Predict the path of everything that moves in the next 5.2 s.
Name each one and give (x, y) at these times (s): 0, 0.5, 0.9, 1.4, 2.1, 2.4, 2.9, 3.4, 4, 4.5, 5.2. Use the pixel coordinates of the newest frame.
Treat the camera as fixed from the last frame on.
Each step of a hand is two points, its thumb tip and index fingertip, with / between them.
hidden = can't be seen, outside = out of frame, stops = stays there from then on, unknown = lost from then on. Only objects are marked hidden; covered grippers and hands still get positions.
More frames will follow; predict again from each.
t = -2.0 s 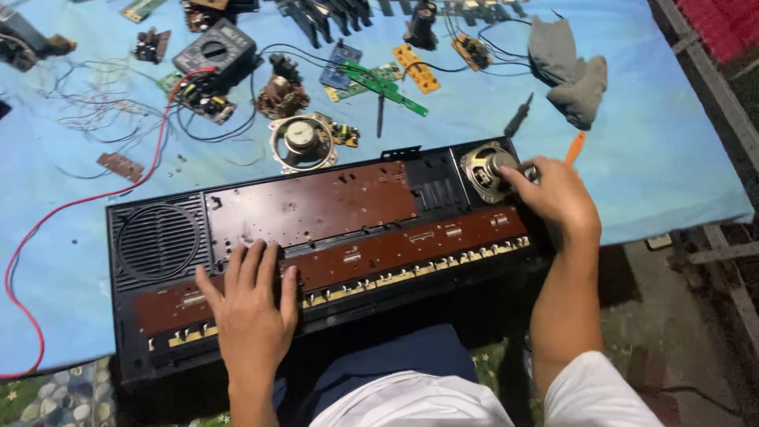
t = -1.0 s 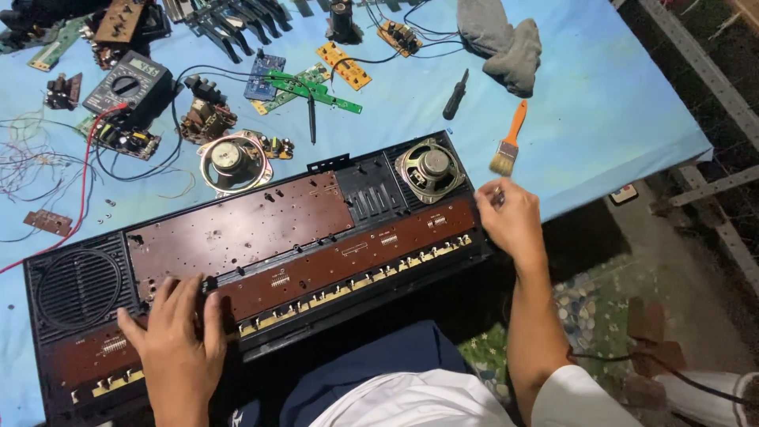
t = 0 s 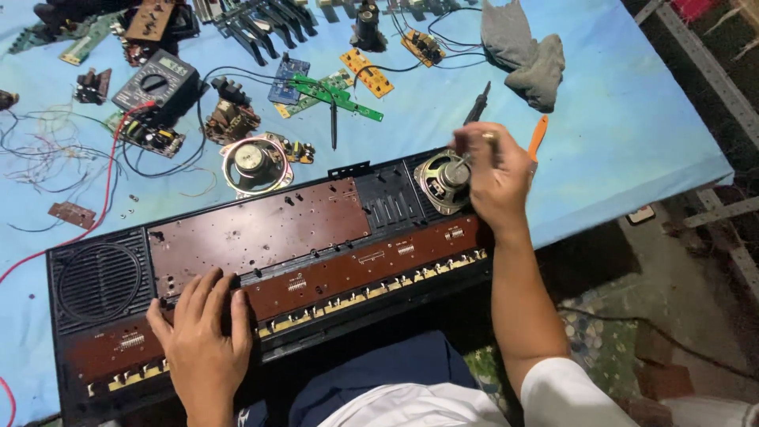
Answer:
slim screwdriver with clear handle and metal cap: (487, 141) (450, 126) (453, 130) (452, 132) (447, 133) (442, 137) (432, 128) hidden hidden (435, 128) (434, 137)
right hand: (469, 136)/(460, 133) (431, 123)/(428, 123) (432, 125)/(433, 126) (432, 124)/(438, 132) (425, 124)/(445, 140) (425, 128)/(440, 141) (422, 116)/(428, 127) (451, 94)/(452, 132) (422, 107)/(436, 144) (420, 126)/(439, 116) (423, 144)/(437, 122)

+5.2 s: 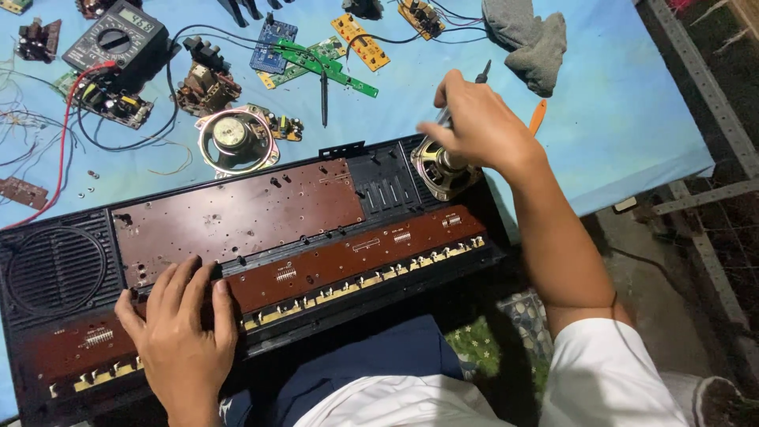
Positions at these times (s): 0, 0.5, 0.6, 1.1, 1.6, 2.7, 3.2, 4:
slim screwdriver with clear handle and metal cap: (441, 120) (435, 122) (436, 123) (441, 120) (434, 119) (476, 67) (490, 97) (483, 103)
right hand: (430, 127)/(445, 104) (434, 129)/(439, 110) (435, 133)/(439, 111) (434, 125)/(444, 110) (427, 132)/(433, 107) (471, 62)/(479, 45) (479, 95)/(486, 80) (472, 100)/(481, 92)

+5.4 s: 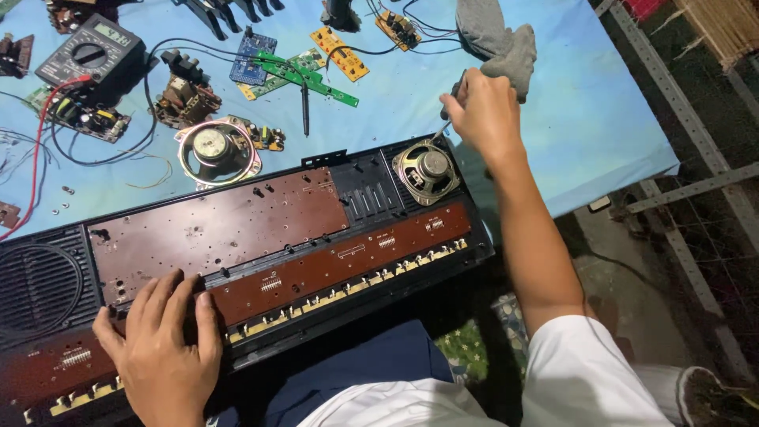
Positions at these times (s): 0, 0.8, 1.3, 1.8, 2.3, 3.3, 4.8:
slim screwdriver with clear handle and metal cap: (452, 115) (442, 127) (438, 124) (442, 125) (440, 122) (447, 121) (449, 120)
right hand: (448, 99)/(467, 104) (469, 75)/(456, 109) (456, 60)/(460, 97) (481, 62)/(473, 97) (465, 56)/(466, 93) (480, 60)/(463, 89) (472, 59)/(465, 86)

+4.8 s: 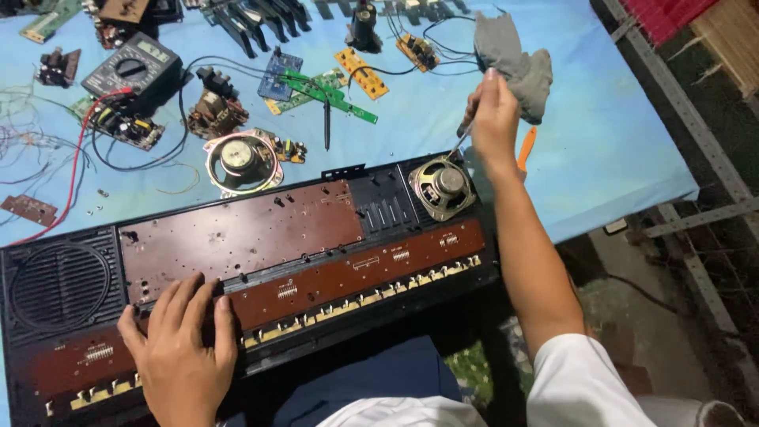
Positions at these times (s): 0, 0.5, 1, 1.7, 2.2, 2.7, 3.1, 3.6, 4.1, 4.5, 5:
slim screwdriver with clear handle and metal cap: (464, 134) (469, 127) (469, 126) (468, 125) (470, 126) (471, 127) (469, 125) (472, 123) (486, 101) (454, 124) (451, 136)
right hand: (488, 76)/(480, 101) (472, 127)/(477, 116) (468, 129)/(475, 122) (468, 132)/(474, 115) (464, 128)/(478, 115) (471, 127)/(475, 114) (467, 127)/(471, 111) (468, 128)/(475, 111) (476, 107)/(481, 91) (459, 136)/(459, 132) (452, 157)/(463, 151)

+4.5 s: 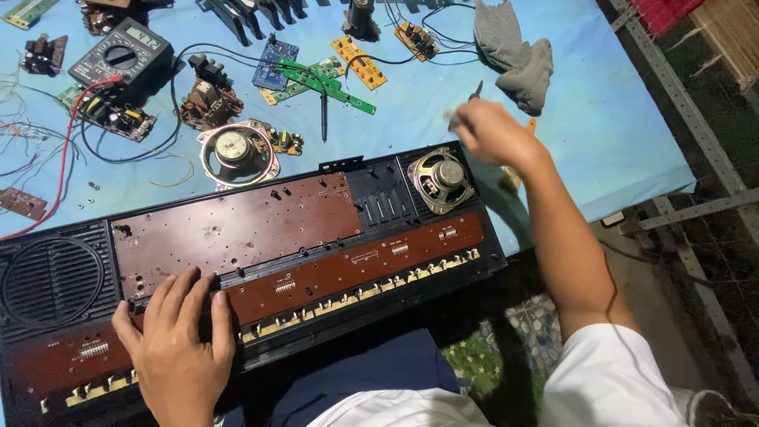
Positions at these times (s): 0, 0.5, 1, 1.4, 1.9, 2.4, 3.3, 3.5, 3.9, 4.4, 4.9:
slim screwdriver with clear handle and metal cap: (454, 117) (451, 129) (408, 120) (409, 125) (479, 133) (478, 179) (466, 184) (465, 190) hidden hidden hidden
right hand: (460, 129)/(459, 126) (452, 150)/(463, 145) (409, 135)/(409, 126) (406, 135)/(405, 126) (465, 129)/(464, 118) (462, 183)/(471, 158) (451, 186)/(460, 186) (468, 181)/(471, 192) (486, 150)/(476, 178) (497, 148)/(476, 168) (474, 160)/(473, 197)

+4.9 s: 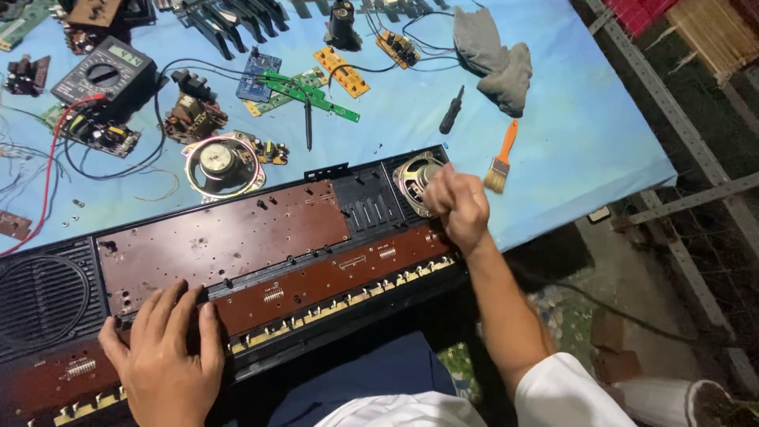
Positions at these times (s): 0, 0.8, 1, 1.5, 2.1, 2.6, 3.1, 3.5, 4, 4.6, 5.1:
slim screwdriver with clear handle and metal cap: hidden (451, 176) (445, 187) (451, 183) (448, 193) (449, 188) (450, 195) (454, 191) (454, 186) (468, 166) (512, 213)
right hand: (457, 166)/(459, 202) (438, 185)/(457, 175) (441, 193)/(446, 177) (440, 190)/(456, 176) (441, 200)/(450, 181) (445, 194)/(450, 183) (449, 200)/(448, 187) (448, 198)/(453, 183) (443, 194)/(453, 181) (455, 172)/(461, 154) (432, 216)/(436, 210)

